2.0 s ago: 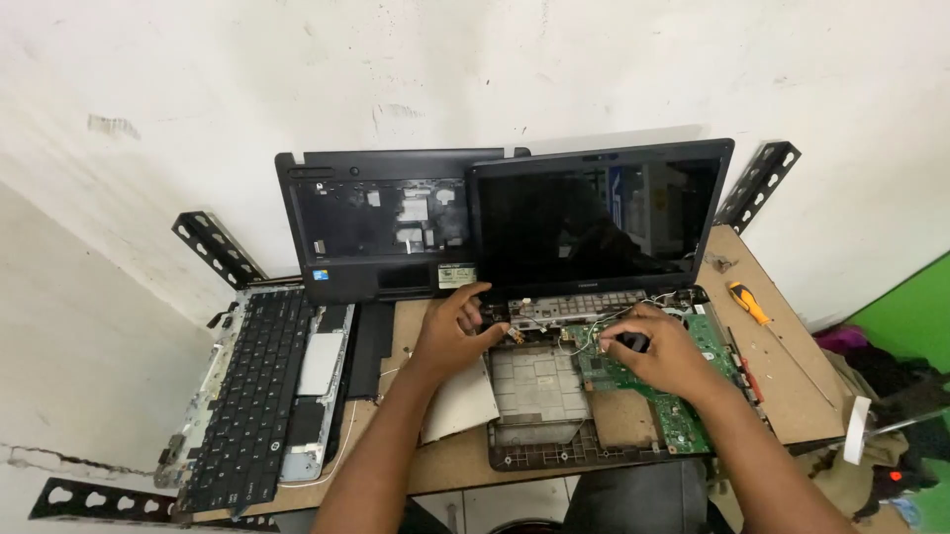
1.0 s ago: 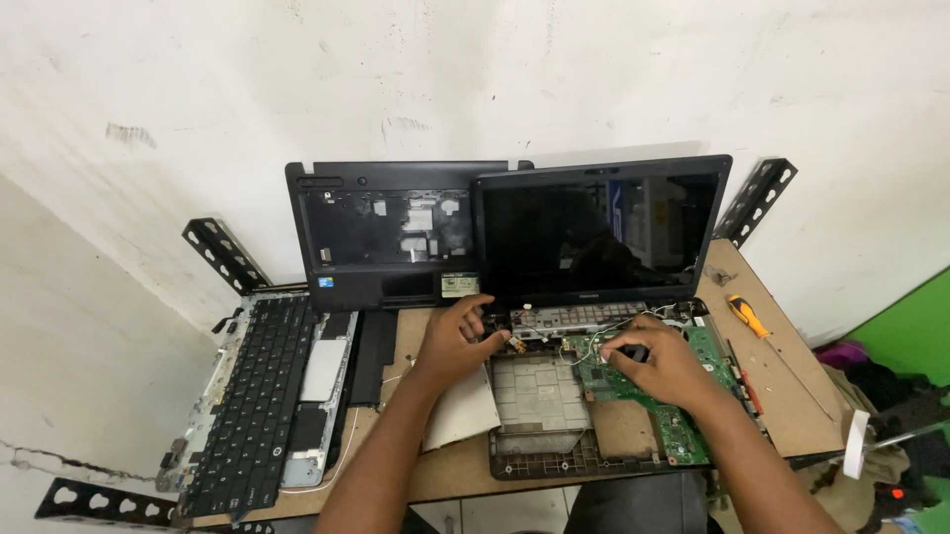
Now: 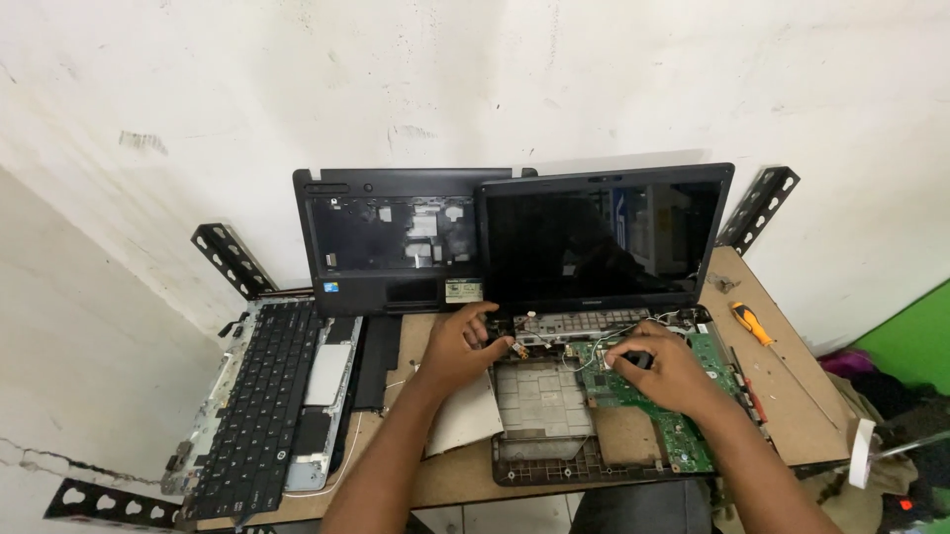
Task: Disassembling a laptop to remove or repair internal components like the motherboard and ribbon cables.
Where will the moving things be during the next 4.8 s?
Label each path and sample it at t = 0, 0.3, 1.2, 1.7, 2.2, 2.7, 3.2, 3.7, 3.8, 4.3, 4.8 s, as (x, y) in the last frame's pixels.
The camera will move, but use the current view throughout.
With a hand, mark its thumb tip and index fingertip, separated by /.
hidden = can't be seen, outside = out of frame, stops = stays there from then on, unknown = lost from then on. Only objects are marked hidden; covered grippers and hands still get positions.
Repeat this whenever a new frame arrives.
black flexible sheet: (638, 359) (638, 360) (637, 360) (640, 360) (638, 359) (639, 358) (640, 359) (648, 344) (653, 339) (669, 331) (650, 341)
left hand: (505, 341)/(494, 310) (506, 343)/(496, 312) (507, 342)/(495, 312) (506, 343)/(496, 312) (507, 342)/(495, 311) (506, 342)/(494, 312) (505, 341)/(494, 312) (506, 342)/(495, 312) (506, 342)/(494, 312) (504, 343)/(494, 312) (494, 451)/(485, 337)
right hand: (619, 360)/(608, 360) (617, 360)/(607, 359) (616, 362)/(607, 363) (618, 361)/(608, 360) (617, 360)/(610, 360) (618, 359)/(608, 360) (617, 363)/(610, 363) (627, 344)/(618, 331) (629, 350)/(627, 324) (663, 335)/(654, 318) (632, 343)/(627, 333)

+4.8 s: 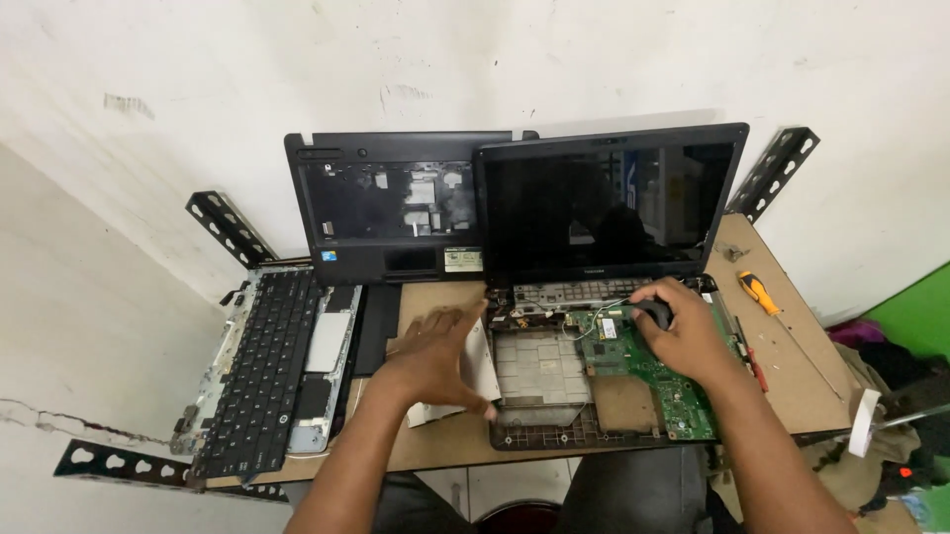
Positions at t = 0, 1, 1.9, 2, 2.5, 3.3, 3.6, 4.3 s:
silver optical drive: (457, 374) (296, 356) (300, 356) (300, 353) (289, 363) stops
black flexible sheet: (655, 311) (664, 316) (728, 344) (736, 344) (740, 356) (754, 366) (764, 373) (784, 359)
left hand: (492, 419)/(485, 307) (347, 375)/(293, 304) (348, 368)/(296, 310) (348, 365)/(297, 309) (393, 332)/(392, 305) (418, 339)/(427, 326) (445, 332)/(451, 323) (443, 329)/(454, 333)
right hand: (636, 314)/(631, 303) (644, 299)/(647, 291) (729, 336)/(738, 306) (737, 336)/(745, 310) (758, 339)/(761, 344) (789, 388)/(769, 372) (789, 359)/(779, 346) (777, 325)/(781, 309)

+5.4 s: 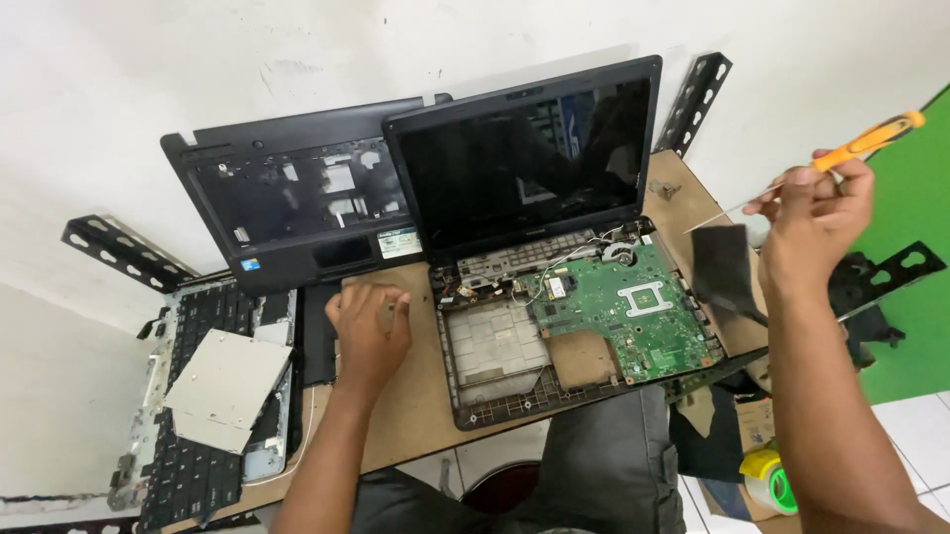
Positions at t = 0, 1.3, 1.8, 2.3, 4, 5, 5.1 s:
black flexible sheet: (724, 268) (724, 268) (724, 268) (718, 276) (698, 292) (719, 267) (713, 268)
orange-handled long screwdriver: (827, 162) (688, 205) (681, 262) (666, 261) stops
left hand: (407, 296)/(403, 303) (421, 319)/(425, 330) (425, 318)/(428, 325) (424, 320)/(425, 318) (396, 338)/(403, 342) (395, 340)/(395, 338) (396, 339)/(397, 336)
right hand: (805, 159)/(822, 165) (696, 197)/(703, 170) (684, 258)/(681, 242) (713, 266)/(724, 242) (714, 262)/(714, 235) (716, 279)/(710, 269) (710, 285)/(703, 270)

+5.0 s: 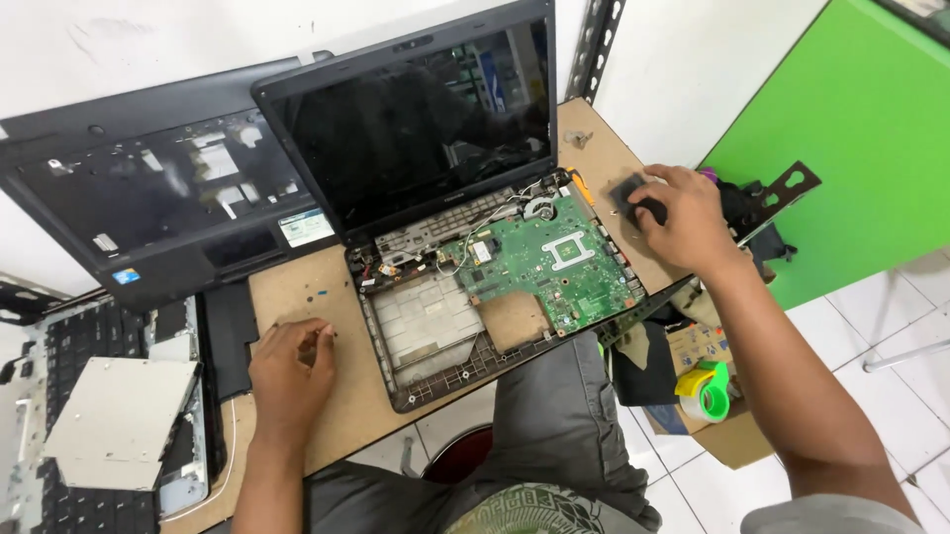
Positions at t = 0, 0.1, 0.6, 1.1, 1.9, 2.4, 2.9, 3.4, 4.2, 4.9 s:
black flexible sheet: (638, 202) (628, 205) (615, 240) stops
small red screwdriver: hidden hidden hidden hidden hidden hidden (623, 219) (652, 172) (457, 250) (455, 254)
left hand: (330, 331)/(329, 328) (331, 329)/(331, 326) (329, 329)/(329, 328) (330, 331)/(332, 329) (330, 330)/(332, 328) (331, 329)/(332, 334) (327, 328)/(330, 332) (330, 319)/(335, 320) (421, 290)/(422, 290) (424, 303)/(425, 303)
right hand: (639, 216)/(633, 206) (635, 222)/(627, 208) (631, 257)/(609, 239) (649, 289)/(616, 250) (643, 275)/(603, 227) (632, 258)/(608, 233) (643, 229)/(636, 228) (687, 171)/(688, 165) (474, 227)/(479, 212) (474, 230)/(479, 221)

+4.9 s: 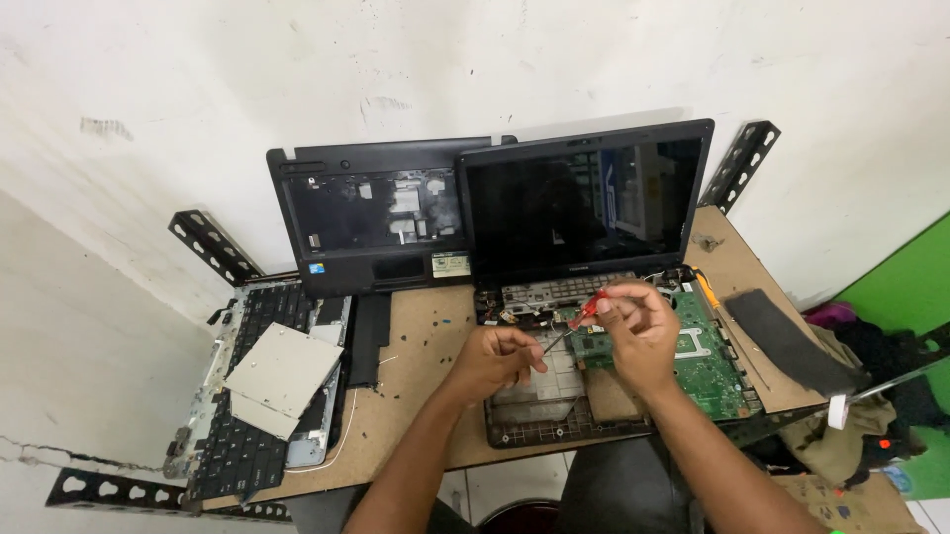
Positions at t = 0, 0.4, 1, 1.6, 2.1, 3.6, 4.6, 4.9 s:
small red screwdriver: (580, 317) (579, 320) (627, 306) (600, 288) (596, 287) (594, 287) (599, 290) (596, 281)
right hand: (604, 301)/(610, 294) (601, 301)/(609, 298) (634, 297)/(630, 275) (610, 267)/(599, 260) (606, 270)/(596, 262) (590, 282)/(597, 264) (608, 280)/(591, 271) (594, 285)/(600, 262)

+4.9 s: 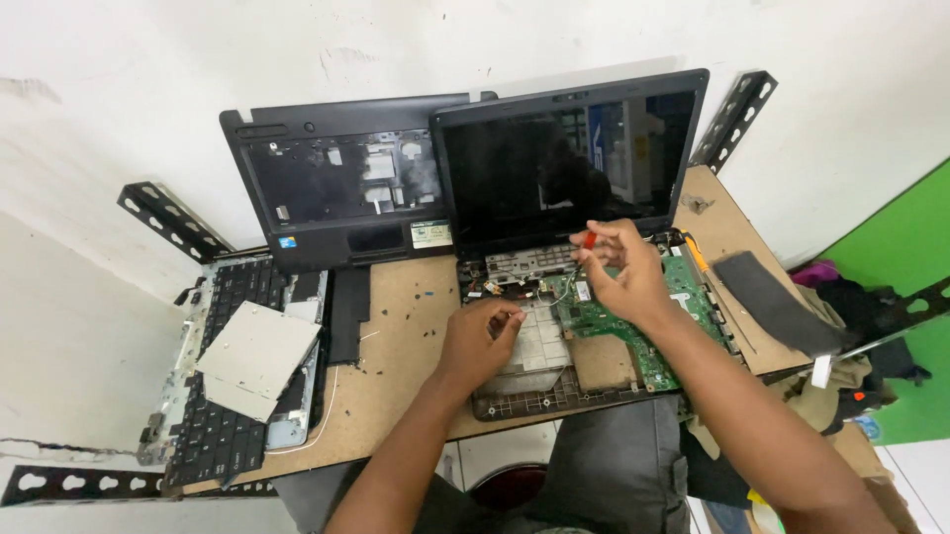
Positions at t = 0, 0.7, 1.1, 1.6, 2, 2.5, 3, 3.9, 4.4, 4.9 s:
right hand: (583, 251)/(588, 228) (580, 248)/(585, 223) (580, 248)/(589, 224) (580, 247)/(596, 227) (587, 248)/(600, 229) (581, 247)/(576, 226) (577, 251)/(580, 226) (570, 258)/(572, 221) (568, 263)/(569, 217) (573, 272)/(580, 214)

